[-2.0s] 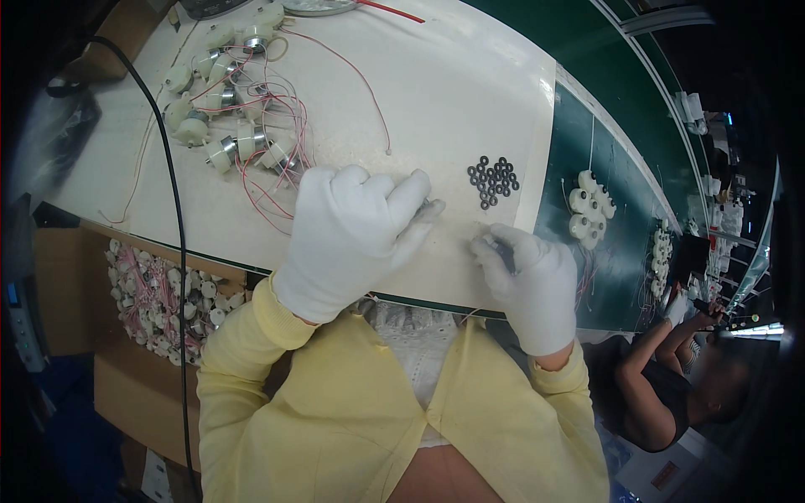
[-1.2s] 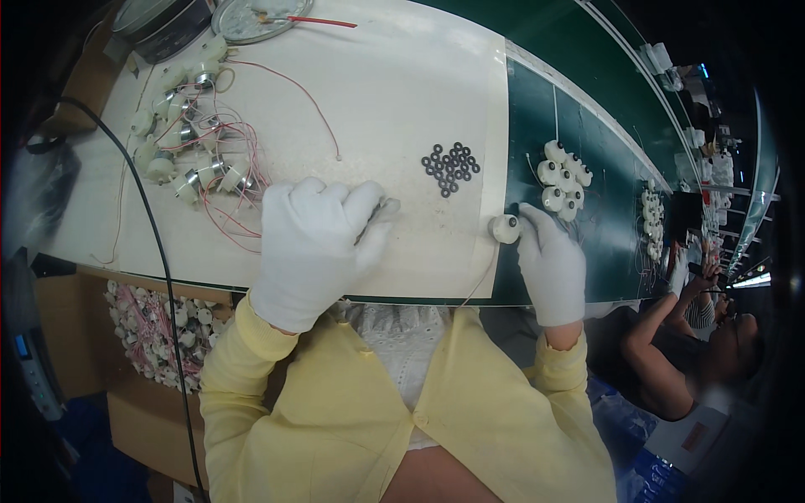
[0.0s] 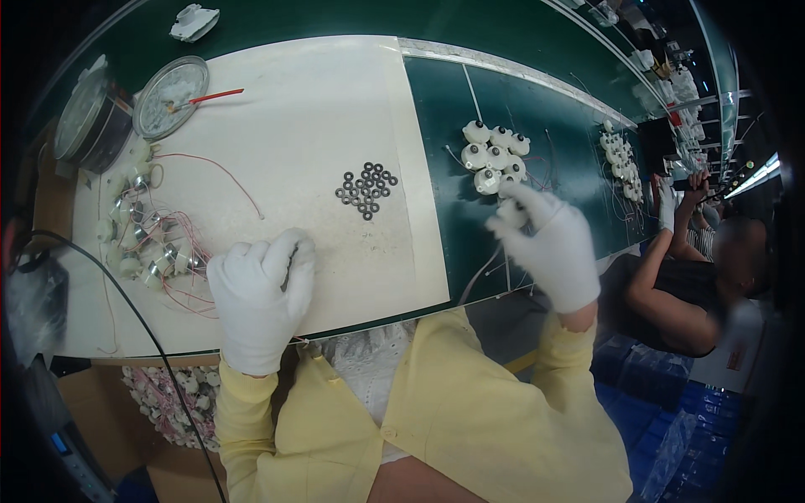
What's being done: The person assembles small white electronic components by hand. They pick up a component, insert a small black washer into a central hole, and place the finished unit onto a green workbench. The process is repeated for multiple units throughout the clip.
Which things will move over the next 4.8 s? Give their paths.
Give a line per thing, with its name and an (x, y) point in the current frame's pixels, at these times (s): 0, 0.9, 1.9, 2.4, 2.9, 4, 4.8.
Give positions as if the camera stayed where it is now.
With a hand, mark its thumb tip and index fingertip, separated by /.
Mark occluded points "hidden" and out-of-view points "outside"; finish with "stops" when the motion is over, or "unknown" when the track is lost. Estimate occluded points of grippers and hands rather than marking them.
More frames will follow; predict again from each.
white geared motor with wires: (511, 214) (511, 187) stops
white geared motor with wires: hidden hidden hidden hidden hidden (460, 232) (459, 213)
left hand: (302, 248)/(298, 244) (340, 276)/(344, 240) (227, 183)/(221, 172) (283, 256)/(276, 233) (306, 270)/(305, 244) (305, 267)/(303, 244) (300, 257)/(291, 228)
right hand: (490, 225)/(500, 193) (512, 234)/(532, 178) (559, 285)/(528, 251) (447, 254)/(440, 216) (441, 236)/(434, 219) (452, 242)/(455, 220) (465, 214)/(457, 189)

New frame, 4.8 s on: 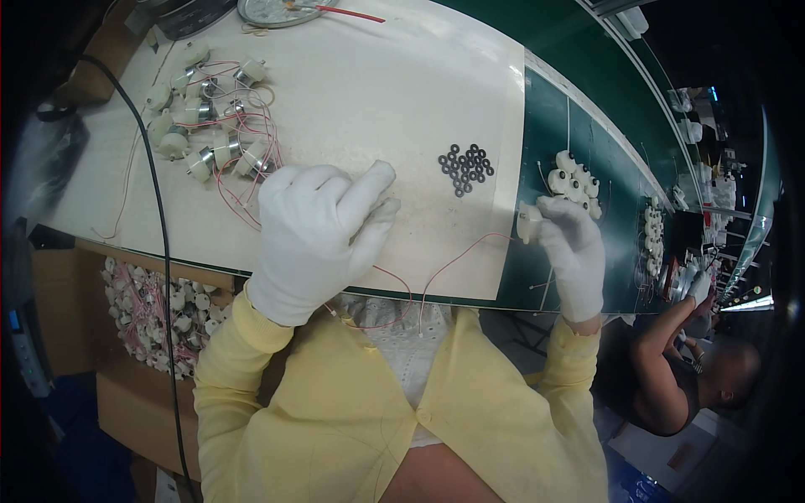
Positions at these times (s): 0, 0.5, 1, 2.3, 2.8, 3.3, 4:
white geared motor with wires: (531, 224) (500, 200) (486, 200) (519, 231) (588, 240) (579, 227) (591, 221)
left hand: (377, 204)/(385, 172) (378, 203)/(386, 175) (380, 204)/(386, 173) (366, 201)/(381, 174) (334, 236)/(352, 176) (351, 232)/(363, 187) (491, 345)/(495, 337)
right hand: (537, 227)/(536, 202) (503, 211)/(504, 179) (483, 206)/(491, 189) (519, 233)/(535, 218) (575, 250)/(592, 216) (579, 241)/(589, 221) (578, 289)/(495, 229)

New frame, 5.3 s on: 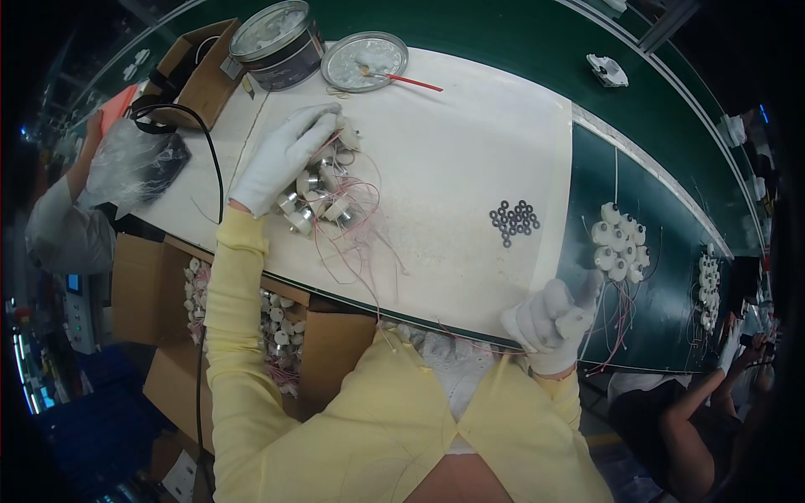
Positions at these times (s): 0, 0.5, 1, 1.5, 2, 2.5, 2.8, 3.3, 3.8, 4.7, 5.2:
white geared motor with wires: hidden hidden (539, 263) (517, 250) (517, 281) (517, 250) (528, 274) (539, 279) (566, 289) (625, 287) (625, 287)
bunch of white motors with red wires: (317, 179) (339, 196) (319, 191) stops
left hand: (330, 118)/(337, 112) (369, 135)/(361, 132) (396, 197)/(387, 190) (453, 248)/(441, 227) (454, 253)/(442, 227) (453, 249)/(443, 225) (453, 249)/(444, 227) (448, 248)/(443, 227) (439, 242)/(443, 224) (441, 274)/(459, 241) (489, 284)/(513, 253)
right hand: (602, 270)/(563, 322) (525, 295)/(528, 284) (543, 272)/(540, 238) (518, 255)/(523, 231) (514, 291)/(521, 267) (527, 260)/(519, 231) (534, 279)/(537, 264) (537, 282)/(541, 267) (556, 294)/(578, 273) (627, 310)/(640, 289) (461, 326)/(475, 294)

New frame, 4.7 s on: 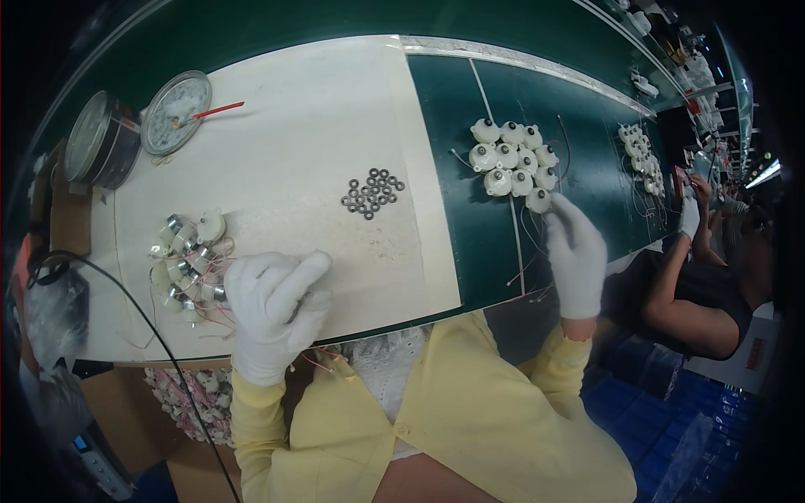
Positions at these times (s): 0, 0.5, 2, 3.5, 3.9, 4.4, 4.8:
white geared motor with wires: hidden (364, 331) (433, 206) (437, 242) (435, 237) (459, 249) (485, 236)
left hand: (324, 287)/(320, 251) (350, 294)/(365, 245) (348, 279)/(330, 249) (352, 282)/(333, 255) (345, 280)/(330, 253) (336, 279)/(328, 254) (334, 278)/(326, 253)
right hand: (556, 220)/(561, 193) (361, 336)/(349, 305) (438, 201)/(429, 185) (435, 250)/(432, 223) (436, 236)/(439, 219) (478, 245)/(489, 221) (477, 241)/(494, 221)

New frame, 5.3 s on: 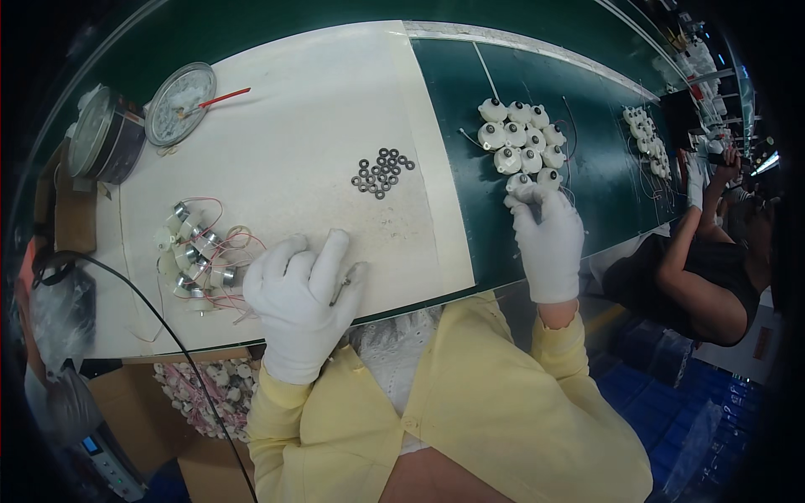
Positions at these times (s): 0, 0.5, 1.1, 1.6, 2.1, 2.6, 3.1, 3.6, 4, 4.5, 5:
white geared motor with wires: hidden hidden hidden (448, 170) (447, 159) (453, 204) (439, 213) (560, 237) (543, 210) (532, 204) (537, 191)
left hand: (347, 268)/(343, 232) (456, 324)/(463, 296) (176, 204)/(168, 202) (278, 215)/(270, 193) (314, 231)/(297, 212) (319, 232)/(299, 212) (312, 232)/(298, 207) (300, 233)/(294, 202) stops
right hand: (511, 200)/(518, 194) (497, 244)/(408, 244) (639, 250)/(617, 288) (436, 169)/(442, 154) (442, 160)/(437, 143) (448, 207)/(441, 190) (433, 222)/(434, 201) (588, 221)/(539, 214) (557, 202)/(554, 184) (547, 191)/(555, 173) (527, 203)/(536, 198)

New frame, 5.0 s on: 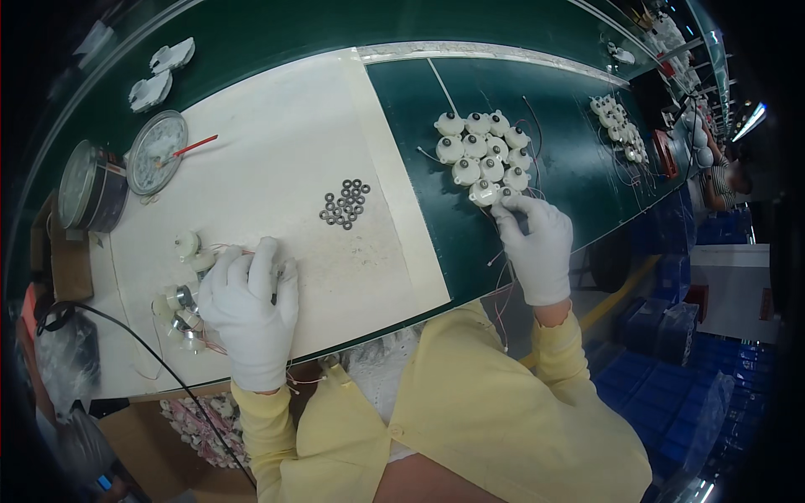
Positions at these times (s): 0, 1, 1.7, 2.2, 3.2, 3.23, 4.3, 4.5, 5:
white geared motor with wires: (508, 199) (503, 223) (503, 223) (507, 200) hidden hidden hidden hidden hidden
white geared motor with wires: hidden hidden (530, 294) (534, 240) (412, 193) (410, 189) (389, 171) (393, 177) (393, 184)
left hand: (280, 267)/(270, 240) (209, 221)/(186, 206) (282, 264)/(271, 255) (295, 286)/(279, 276) (313, 289)/(286, 267) stops
right hand: (499, 212)/(506, 207) (462, 248)/(412, 234) (513, 257)/(494, 281) (525, 206)/(503, 217) (407, 204)/(411, 171) (406, 198)/(407, 170) (407, 171)/(374, 169) (411, 174)/(383, 176) (400, 191)/(390, 179)

